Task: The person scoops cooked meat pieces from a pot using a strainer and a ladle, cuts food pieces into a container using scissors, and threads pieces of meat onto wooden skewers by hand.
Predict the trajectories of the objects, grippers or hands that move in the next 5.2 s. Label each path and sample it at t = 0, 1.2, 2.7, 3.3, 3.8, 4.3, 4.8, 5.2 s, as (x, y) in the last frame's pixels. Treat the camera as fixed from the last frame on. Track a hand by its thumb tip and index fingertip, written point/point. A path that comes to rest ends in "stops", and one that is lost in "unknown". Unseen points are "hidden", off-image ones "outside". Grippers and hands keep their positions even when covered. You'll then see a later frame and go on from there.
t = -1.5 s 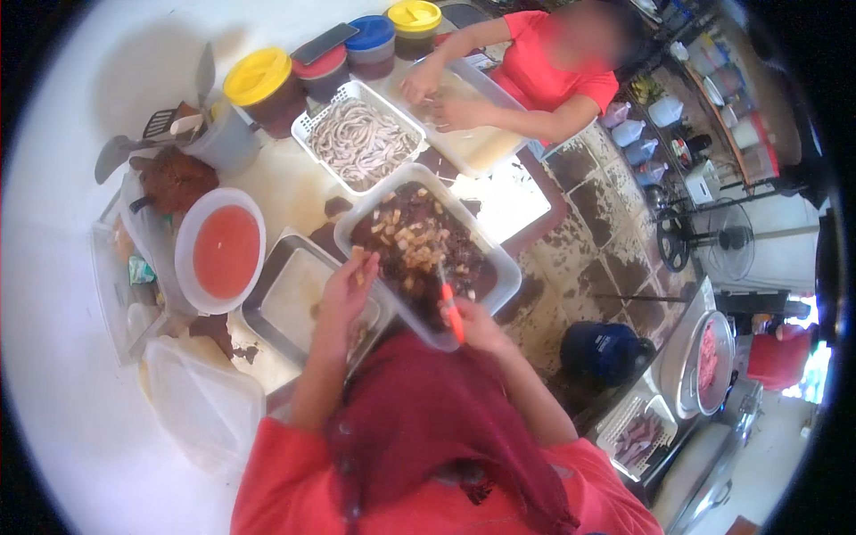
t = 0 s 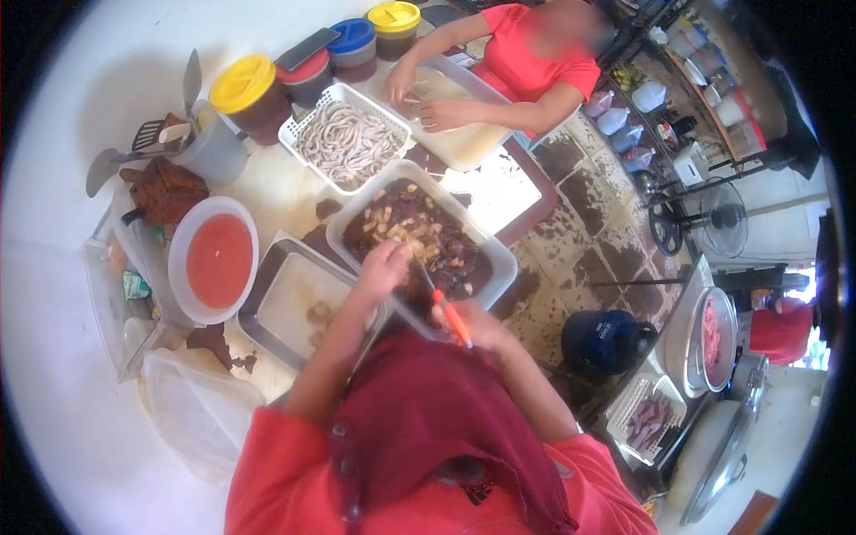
orange-handled scissors: (443, 302) (447, 297) (450, 292) (446, 300) (445, 304) (443, 306) (469, 296) (459, 313)
piece of cooked meat: (405, 250) (399, 257) (384, 255) (415, 253) (415, 250) (411, 250) hidden hidden
left hand: (406, 251)/(410, 253) (390, 250)/(400, 248) (376, 248)/(385, 243) (410, 256)/(414, 251) (412, 259)/(412, 258) (409, 251)/(409, 255) (286, 247)/(292, 243) (244, 256)/(242, 250)
right hand: (434, 309)/(445, 330) (440, 300)/(441, 320) (441, 310)/(442, 323) (437, 309)/(448, 320) (436, 314)/(446, 325) (436, 315)/(446, 330) (461, 307)/(467, 321) (452, 318)/(450, 325)

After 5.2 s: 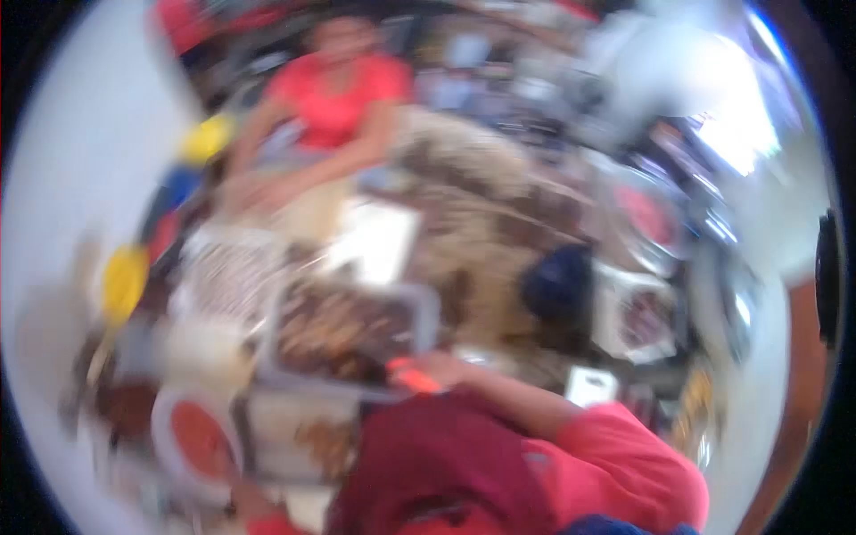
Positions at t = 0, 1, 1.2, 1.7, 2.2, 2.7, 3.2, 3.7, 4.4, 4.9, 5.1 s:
orange-handled scissors: (401, 370) (381, 364) (385, 356) (385, 375) (379, 373) (376, 363) (379, 372) (378, 368) (378, 371) (381, 360) (377, 370)
left hand: (219, 421)/(214, 416) (216, 411)/(209, 400) (249, 400)/(245, 386) (319, 350)/(321, 341) (328, 350)/(330, 345) (317, 349)/(322, 345) (318, 346)/(323, 341) (318, 346)/(324, 341) (330, 350)/(334, 346) (312, 356)/(318, 351) (308, 357)/(314, 351)
right hand: (396, 381)/(403, 382) (377, 377)/(399, 375) (378, 366)/(388, 371) (382, 385)/(397, 389) (376, 383)/(401, 394) (374, 374)/(396, 388) (378, 389)/(396, 390) (375, 380)/(394, 389) (374, 383)/(402, 389) (377, 370)/(397, 383) (373, 379)/(391, 391)

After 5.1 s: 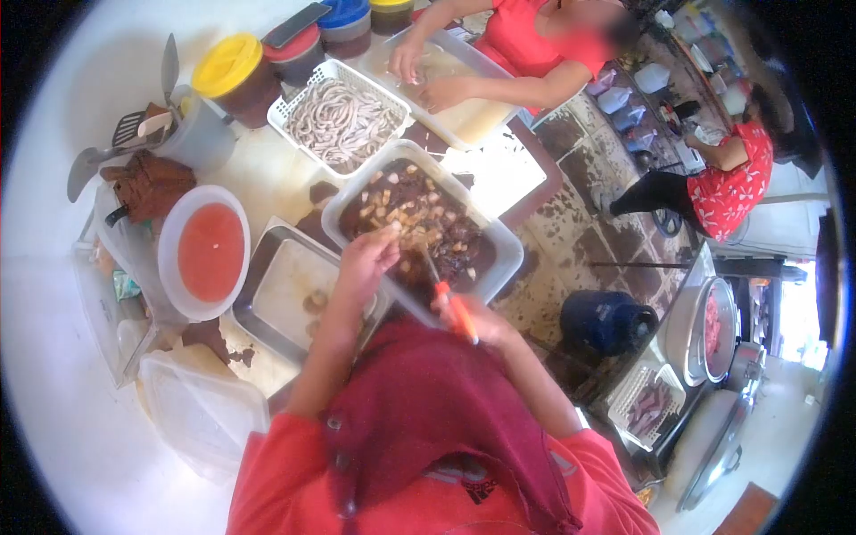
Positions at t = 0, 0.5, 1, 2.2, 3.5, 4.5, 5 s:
orange-handled scissors: (444, 290) (445, 292) (458, 281) (439, 291) (444, 293) (488, 285) (459, 291)
left hand: (383, 235)/(391, 233) (407, 245)/(413, 245) (394, 246)/(401, 249) (395, 233)/(399, 239) (399, 241)/(406, 244) (432, 258)/(431, 250) (419, 233)/(418, 230)
right hand: (438, 296)/(442, 318) (435, 300)/(446, 320) (450, 288)/(454, 312) (433, 302)/(451, 325) (434, 300)/(447, 322) (486, 288)/(475, 304) (452, 298)/(459, 319)

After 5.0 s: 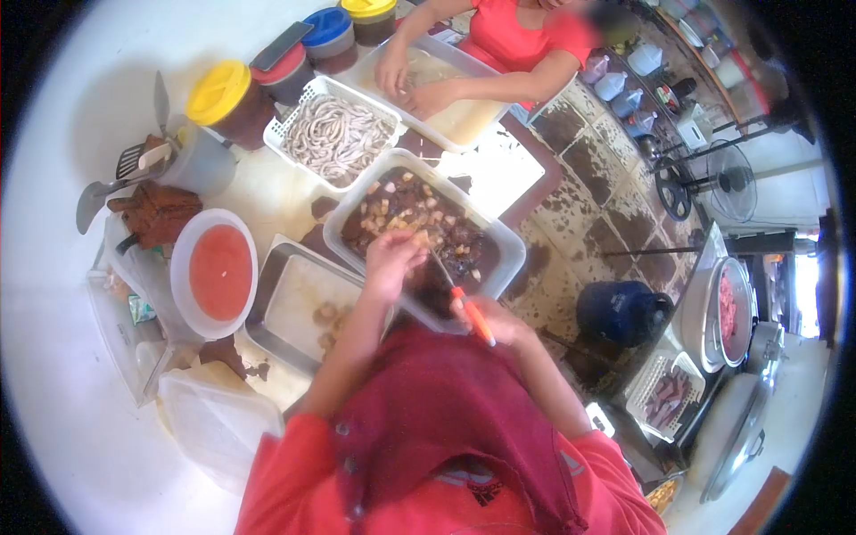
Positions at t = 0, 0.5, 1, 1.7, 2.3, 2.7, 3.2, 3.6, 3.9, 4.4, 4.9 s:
orange-handled scissors: (459, 294) (457, 298) (513, 273) (411, 240) (260, 280) (235, 317) hidden hidden hidden hidden hidden
steel tray with meat pieces: (313, 309) (313, 309) (313, 309) (313, 309) (313, 309) (313, 309) (339, 338) (438, 414) (515, 428) (648, 421) (680, 413)
left hand: (416, 240)/(415, 237) (421, 253)/(421, 248) (359, 266)/(345, 247) (384, 385)/(370, 382) (484, 449)/(475, 450) (395, 385)/(392, 378) (378, 389)/(377, 382) (503, 431)/(496, 428) (589, 440)/(583, 434) (705, 388)/(701, 386) (692, 380)/(704, 387)
right hand: (451, 301)/(462, 322) (452, 306)/(466, 331) (501, 274)/(508, 292) (426, 261)/(436, 251) (261, 272)/(274, 269) (277, 293)/(284, 293) (471, 272)/(467, 265) (490, 261)/(474, 265) (431, 370)/(421, 371) (622, 425)/(618, 428) (686, 388)/(676, 389)

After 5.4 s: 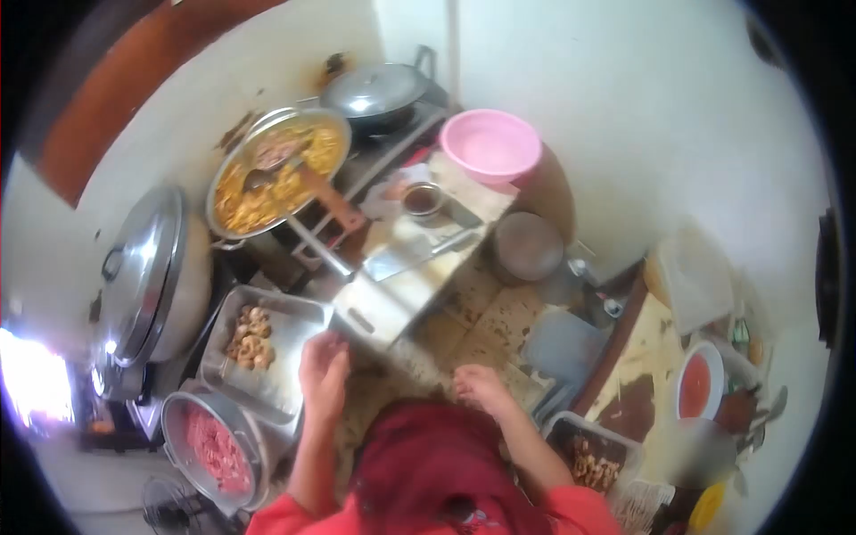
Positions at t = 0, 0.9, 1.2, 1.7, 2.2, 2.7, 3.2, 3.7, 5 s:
clear plastic tub of meat skewers: hidden hidden hidden hidden hidden hidden (569, 394) (567, 414) (569, 424)
translucent plastic lid: hidden hidden hidden hidden hidden hidden (573, 394) (571, 416) (571, 424)
left hand: (338, 357)/(327, 338) (544, 310)/(547, 302) (512, 294)/(513, 292) (500, 297)/(498, 298) (497, 319)/(496, 320) (483, 361)/(479, 364) (461, 393)/(460, 392) (517, 394)/(520, 391) (538, 347)/(541, 333)
right hand: (456, 375)/(453, 374) (568, 413)/(566, 411) (566, 400)/(564, 402) (505, 451)/(502, 453) (486, 481)/(483, 479) (452, 511)/(456, 510) (506, 423)/(508, 424) (551, 432)/(557, 430) (555, 441)/(553, 440)

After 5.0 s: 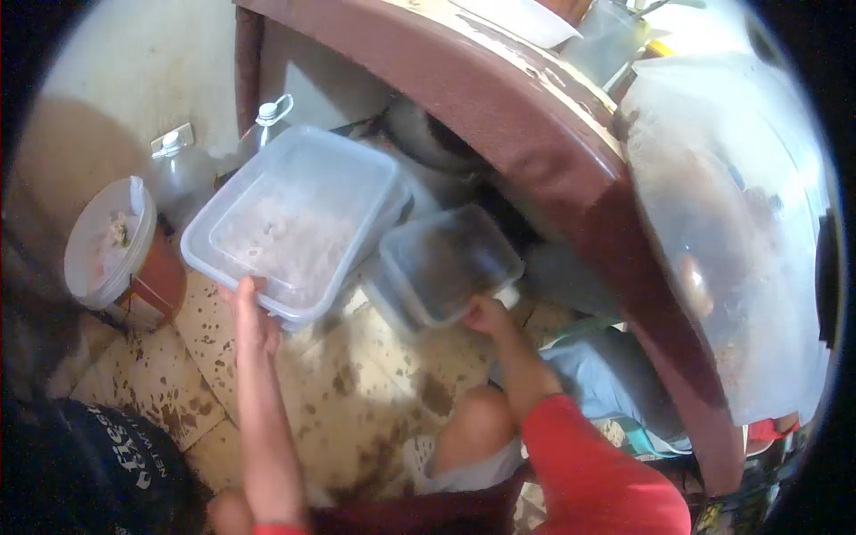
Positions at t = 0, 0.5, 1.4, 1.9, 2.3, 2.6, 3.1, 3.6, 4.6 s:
clear plastic tub of meat skewers: (451, 265) (457, 322) (373, 414) (345, 411) (259, 443) (22, 265) hidden outside outside
translucent plastic lid: (451, 261) (460, 320) (372, 412) (347, 409) (266, 441) (64, 304) hidden outside outside
lidded plastic tub with dark contents: (399, 297) (399, 297) (439, 289) (419, 255) (419, 255) hidden hidden hidden hidden
left hand: (256, 280)/(234, 264) (259, 286)/(256, 269) (416, 312)/(385, 306) (263, 406)/(240, 402) (172, 467)/(175, 468) unknown
right hand: (474, 294)/(471, 297) (497, 355)/(500, 353) (431, 417)/(417, 406) (404, 401)/(379, 390) (370, 490)/(347, 461) unknown

